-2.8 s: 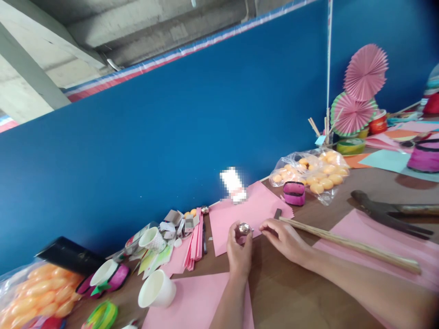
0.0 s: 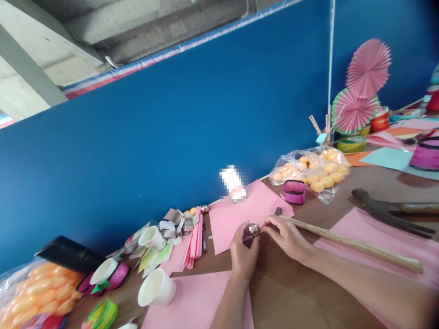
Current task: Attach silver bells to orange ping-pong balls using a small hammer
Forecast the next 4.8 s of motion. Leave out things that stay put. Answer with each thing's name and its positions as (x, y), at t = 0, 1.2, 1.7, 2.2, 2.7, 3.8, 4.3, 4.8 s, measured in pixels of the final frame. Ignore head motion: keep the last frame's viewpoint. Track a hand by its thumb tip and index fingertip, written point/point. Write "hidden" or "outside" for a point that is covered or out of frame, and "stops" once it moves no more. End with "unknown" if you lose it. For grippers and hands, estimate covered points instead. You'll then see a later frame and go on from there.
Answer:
right hand: (265, 226)/(264, 229) (265, 227)/(263, 230) (264, 227)/(263, 230) (264, 228)/(263, 231) (264, 228)/(263, 231) (262, 232)/(262, 237) stops

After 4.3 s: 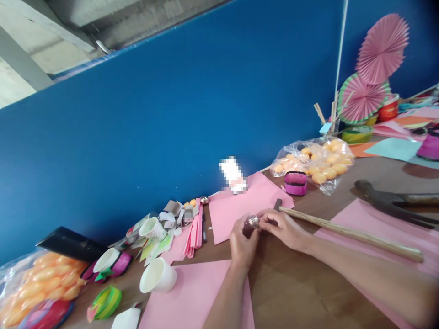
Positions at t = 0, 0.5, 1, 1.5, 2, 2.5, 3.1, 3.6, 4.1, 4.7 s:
right hand: (261, 222)/(263, 229) (262, 223)/(263, 228) (262, 224)/(263, 230) (262, 224)/(263, 228) (262, 226)/(257, 218) stops

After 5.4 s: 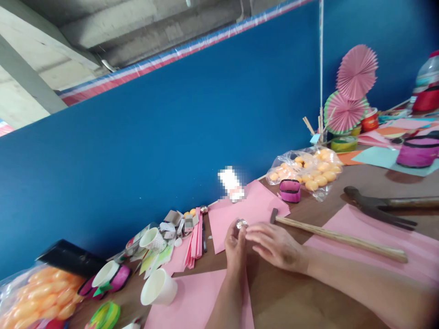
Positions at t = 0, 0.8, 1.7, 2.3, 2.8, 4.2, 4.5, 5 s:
small magenta fabric basket: (289, 191) hidden (282, 191) (258, 213) (257, 217) (273, 198) (291, 188) (292, 191)
left hand: (244, 227)/(240, 217) (234, 223)/(237, 220) (239, 224)/(238, 218) (240, 225)/(240, 218) (241, 225)/(241, 218) (240, 224)/(239, 218) stops

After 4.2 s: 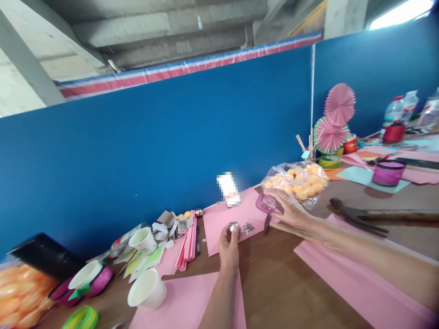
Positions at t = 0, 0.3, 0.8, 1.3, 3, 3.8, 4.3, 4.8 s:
small magenta fabric basket: (268, 204) (284, 197) stops
right hand: (273, 210)/(265, 194) (281, 202)/(286, 185) (263, 220)/(261, 221) (246, 232)/(250, 235) (196, 218)/(197, 223) (246, 230)/(246, 232) (254, 225)/(251, 228) (256, 224)/(253, 227)

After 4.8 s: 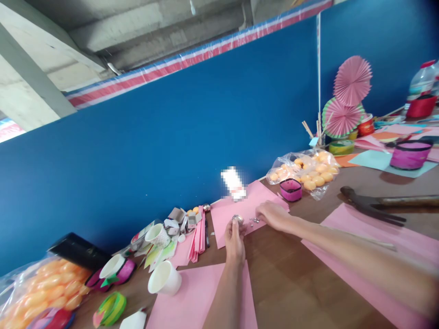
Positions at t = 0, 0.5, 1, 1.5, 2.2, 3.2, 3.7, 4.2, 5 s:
shiny silver bell: (237, 220) (239, 221) (243, 222) (243, 220) (246, 222) (242, 223) stops
small hammer with pale wooden handle: (336, 229) (336, 229) (336, 229) (336, 229) (336, 229) (320, 228) (313, 227) (294, 220) (272, 233)
left hand: (235, 220)/(239, 217) (240, 220)/(241, 216) (244, 222)/(241, 214) (245, 222)/(241, 215) (250, 224)/(244, 215) (249, 225)/(240, 217) (246, 222)/(238, 213) stops
right hand: (262, 216)/(259, 219) (259, 213)/(255, 214) (257, 216)/(257, 217) (260, 217)/(256, 219) (261, 217)/(256, 221) (269, 217)/(261, 214) (314, 227)/(309, 226) (302, 219)/(301, 225) (280, 237)/(265, 224)

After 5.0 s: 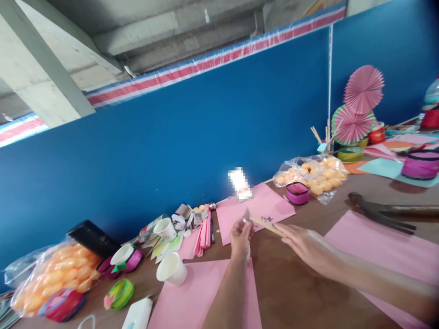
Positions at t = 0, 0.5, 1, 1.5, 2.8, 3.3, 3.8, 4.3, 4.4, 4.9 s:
left hand: (250, 220)/(248, 215) (244, 219)/(245, 216) (241, 218)/(244, 217) (239, 218)/(244, 219) (246, 221)/(241, 216) (248, 221)/(243, 213) stops

